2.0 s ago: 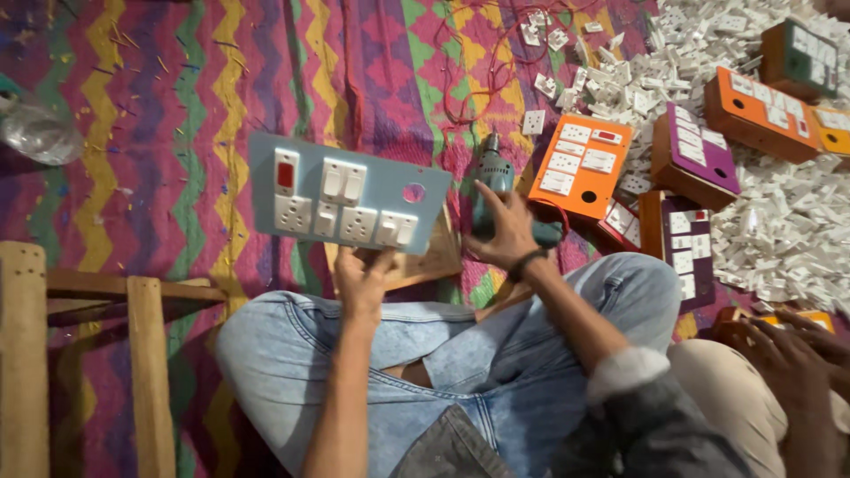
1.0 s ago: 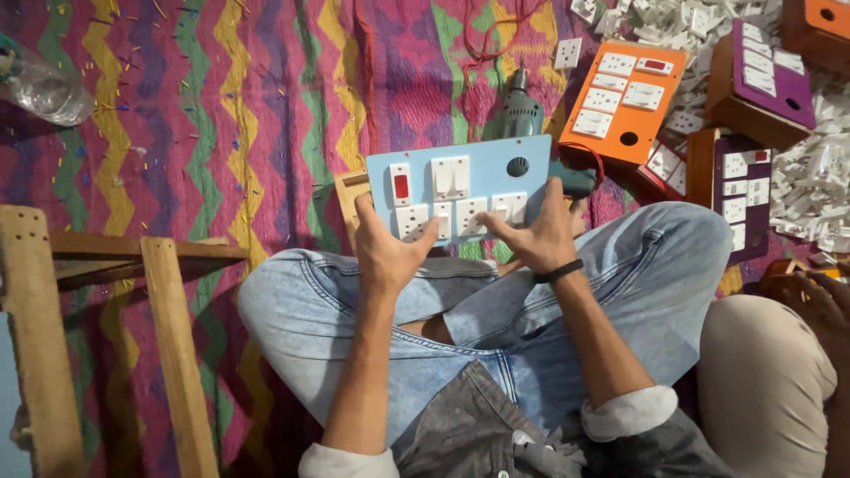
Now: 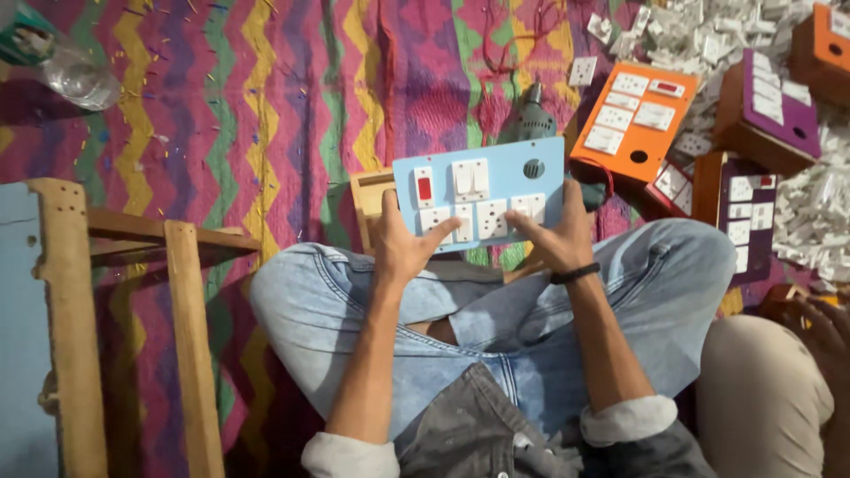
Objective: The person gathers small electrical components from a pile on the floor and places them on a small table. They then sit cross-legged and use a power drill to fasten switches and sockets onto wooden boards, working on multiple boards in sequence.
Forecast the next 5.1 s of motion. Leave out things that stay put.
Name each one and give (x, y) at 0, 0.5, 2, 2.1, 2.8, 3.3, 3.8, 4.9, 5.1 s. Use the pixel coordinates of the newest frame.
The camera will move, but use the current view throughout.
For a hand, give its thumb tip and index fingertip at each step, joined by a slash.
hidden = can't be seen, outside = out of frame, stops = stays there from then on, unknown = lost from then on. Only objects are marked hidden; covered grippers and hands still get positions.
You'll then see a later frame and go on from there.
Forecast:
light blue switch panel: (478, 194) (465, 213) (348, 128) (339, 127) (430, 202) (421, 187) (299, 102) (182, 127) (182, 127)
wooden switchboard box: (375, 202) (375, 202) (418, 208) (412, 208) (431, 236) (422, 221) (348, 105) (185, 176) (185, 176)
orange switch panel: (634, 121) (634, 121) (634, 121) (634, 121) (634, 121) (634, 121) (634, 121) (637, 118) (642, 102)
wooden switchboard box: (606, 173) (606, 173) (606, 173) (606, 173) (606, 173) (606, 173) (606, 173) (613, 170) (585, 131)
left hand: (452, 215)/(413, 194) (435, 201)/(389, 201) (310, 187)/(317, 172) (303, 189)/(307, 172) (392, 208)/(355, 191) (375, 183)/(353, 177) (310, 173)/(318, 156) (309, 97)/(316, 88) (335, 82)/(346, 75)
right hand: (509, 215)/(546, 182) (511, 201)/(531, 194) (429, 213)/(431, 212) (423, 204)/(426, 195) (477, 197)/(494, 179) (476, 193)/(480, 170) (509, 167)/(509, 156) (639, 145)/(647, 158) (654, 132)/(670, 141)

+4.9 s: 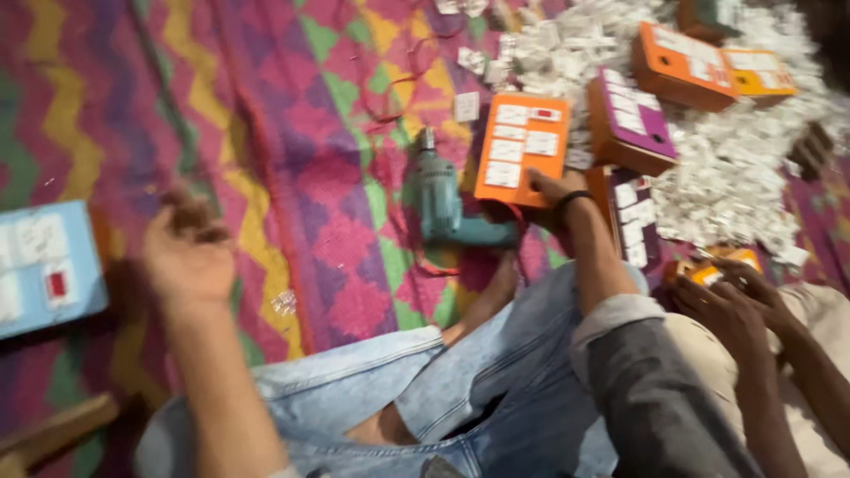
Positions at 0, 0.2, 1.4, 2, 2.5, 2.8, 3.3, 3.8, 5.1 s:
orange switch panel: (523, 149) (525, 136) (355, 296) (253, 236) (346, 287) (354, 313) (356, 315) (356, 318) (351, 278)
wooden switchboard box: (515, 202) (485, 171) (371, 324) (377, 306) stops
teal power drill: (441, 202) (441, 202) (439, 198) (437, 195) (559, 273) (501, 380) (456, 382) (458, 396) (451, 380)
left hand: (164, 208)/(171, 194) (193, 195)/(206, 183) (360, 345)/(333, 243) (321, 328)/(218, 238) (339, 286)/(328, 237) (347, 301)/(332, 272) (347, 304)/(337, 276) (348, 303)/(343, 277) (316, 273)/(329, 253)
right hand: (530, 171)/(540, 179) (541, 159)/(556, 164) (470, 257)/(470, 191) (454, 228)/(464, 195) (573, 344)/(555, 306) (513, 461)/(497, 420) (470, 467)/(459, 433) outside/(464, 465) (471, 460)/(458, 444)

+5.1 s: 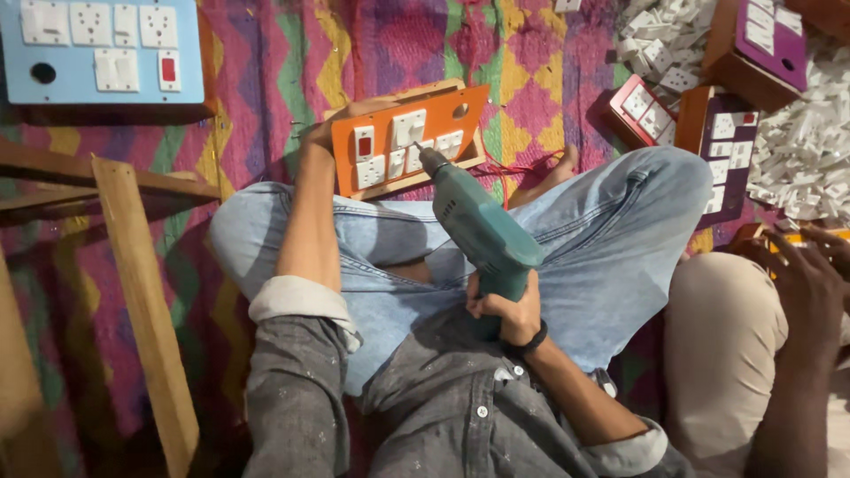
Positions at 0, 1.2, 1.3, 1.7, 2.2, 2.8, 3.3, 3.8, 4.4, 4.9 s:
orange switch panel: (409, 141) (399, 135) (398, 133) (397, 140) (396, 135) (400, 139) (389, 137) (398, 139) stops
teal power drill: (483, 226) (470, 230) (470, 228) (470, 231) (489, 228) (475, 215) (471, 223) (431, 222) (443, 220) (430, 220)
left hand: (378, 130)/(394, 115) (368, 111)/(379, 110) (368, 111)/(381, 112) (364, 114)/(375, 116) (377, 106)/(388, 101) (383, 111)/(393, 106) (358, 104)/(364, 104) (318, 130)/(352, 108) (319, 128)/(350, 106) (332, 126)/(353, 108)
right hand: (483, 303)/(474, 289) (480, 302)/(467, 271) (481, 302)/(468, 270) (477, 302)/(469, 274) (493, 304)/(479, 266) (473, 289)/(467, 259) (473, 300)/(470, 272) (436, 301)/(432, 270) (445, 302)/(441, 273) (436, 300)/(430, 274)

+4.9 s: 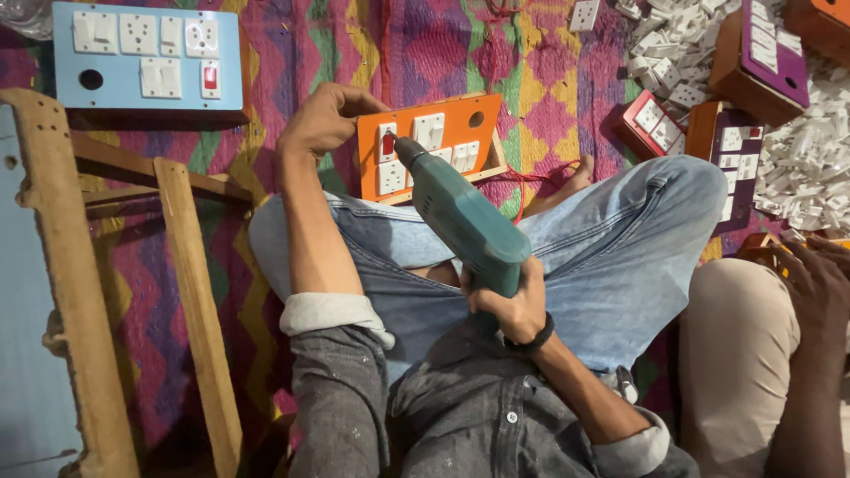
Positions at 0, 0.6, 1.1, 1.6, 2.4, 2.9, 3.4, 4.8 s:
orange switch panel: (428, 146) (429, 150) (424, 145) (423, 144) (439, 148) hidden hidden (403, 115)
teal power drill: (469, 219) (477, 215) (466, 233) (457, 238) (491, 220) (635, 273) (653, 288) (636, 289)
left hand: (366, 132)/(388, 115) (370, 131)/(386, 118) (371, 136)/(384, 139) (368, 137)/(382, 142) (429, 123)/(435, 126) unknown
right hand: (474, 296)/(469, 271) (477, 284)/(472, 260) (478, 304)/(475, 271) (474, 302)/(471, 264) (511, 291)/(512, 268) (638, 360)/(624, 313) (677, 339)/(656, 323) (829, 281)/(841, 259)

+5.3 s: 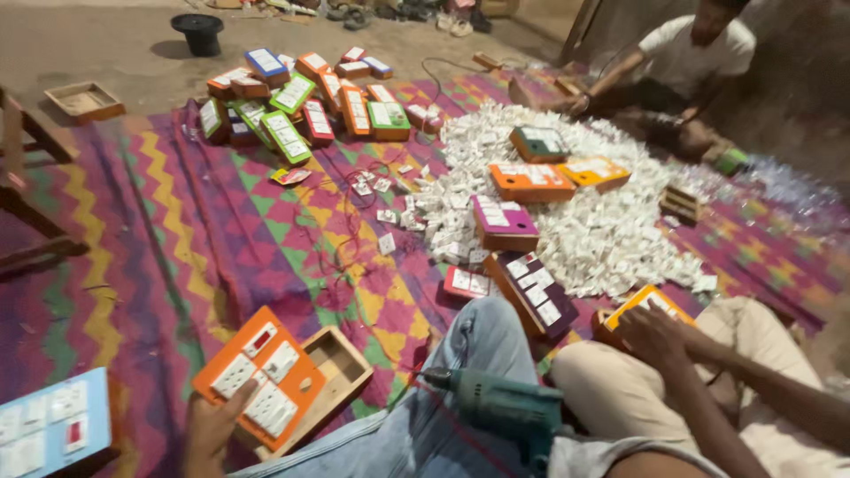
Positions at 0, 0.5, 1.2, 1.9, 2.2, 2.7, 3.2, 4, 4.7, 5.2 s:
orange switch panel: (260, 377) (259, 354) (269, 384) stops
teal power drill: (505, 405) (502, 408) (497, 413) (383, 405) (352, 414) (353, 424) (343, 431) (350, 425) (362, 422) (338, 446)
left hand: (253, 385)/(249, 371) (260, 371)/(252, 358) (255, 386)/(256, 378) (254, 384)/(255, 368) (255, 382)/(257, 369) (256, 383)/(256, 373) (252, 383)/(254, 380) (253, 384)/(255, 373) (256, 397)/(255, 367) (230, 406)/(223, 397)
right hand: (622, 336)/(621, 327) (606, 313)/(611, 298) (512, 415)/(541, 363) (398, 465)/(399, 447) (363, 469)/(365, 449) outside/(368, 453) outside/(362, 422) (367, 477)/(371, 438) outside/(370, 464) outside/(348, 437)

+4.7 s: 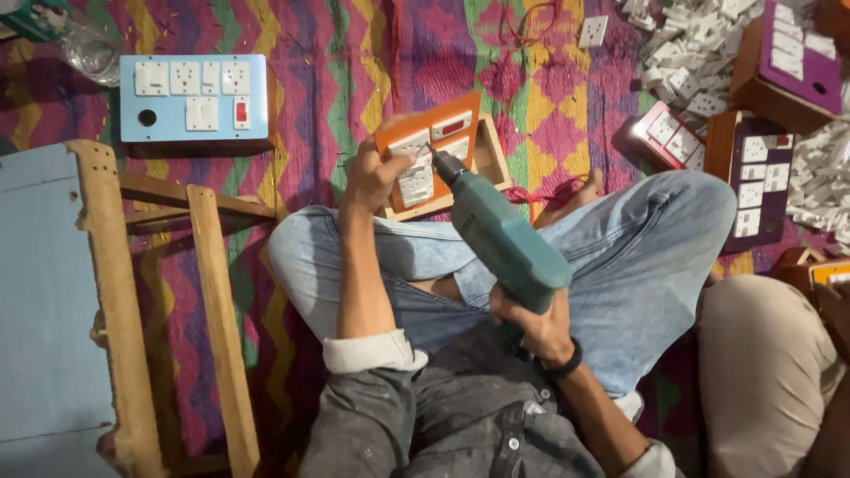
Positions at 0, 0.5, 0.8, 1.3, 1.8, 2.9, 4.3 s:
teal power drill: (509, 236) (476, 244) (473, 245) (475, 245) (468, 249) (460, 256) (489, 253)
left hand: (411, 155)/(417, 121) (384, 152)/(379, 139) (384, 154)/(379, 140) (386, 155)/(374, 139) (392, 157)/(382, 154) (392, 160)/(383, 154) (417, 169)/(412, 150)
right hand: (501, 302)/(500, 276) (471, 311)/(489, 243) (468, 314)/(486, 244) (465, 316)/(466, 290) (467, 319)/(466, 291) (468, 323)/(482, 241) (489, 319)/(498, 251)

